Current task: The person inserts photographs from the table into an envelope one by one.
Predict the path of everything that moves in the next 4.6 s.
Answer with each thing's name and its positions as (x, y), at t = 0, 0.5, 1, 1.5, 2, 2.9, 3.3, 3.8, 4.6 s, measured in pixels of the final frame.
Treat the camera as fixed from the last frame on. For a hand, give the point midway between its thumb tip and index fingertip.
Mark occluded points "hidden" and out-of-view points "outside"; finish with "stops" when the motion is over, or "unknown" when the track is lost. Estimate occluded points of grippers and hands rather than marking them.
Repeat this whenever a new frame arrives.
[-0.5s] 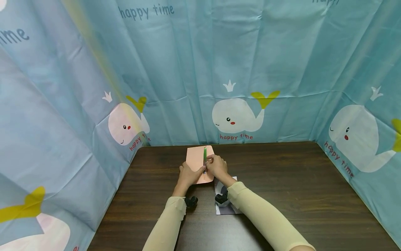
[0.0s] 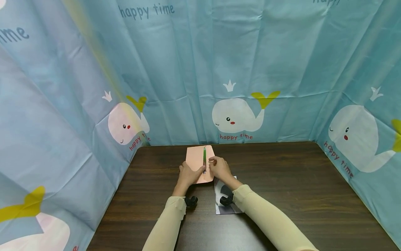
right hand: (205, 163) (216, 172) (230, 185) (234, 194) (230, 197) (231, 204) (231, 206) (230, 208) (235, 199)

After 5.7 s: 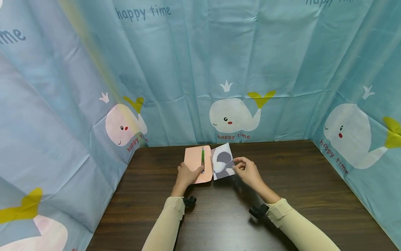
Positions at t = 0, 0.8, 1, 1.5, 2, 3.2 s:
gray and white photograph: (222, 162) (213, 158) (211, 159) (207, 159) (204, 159) (204, 160)
right hand: (230, 166) (219, 162) (216, 162) (208, 163) (203, 163) (204, 165)

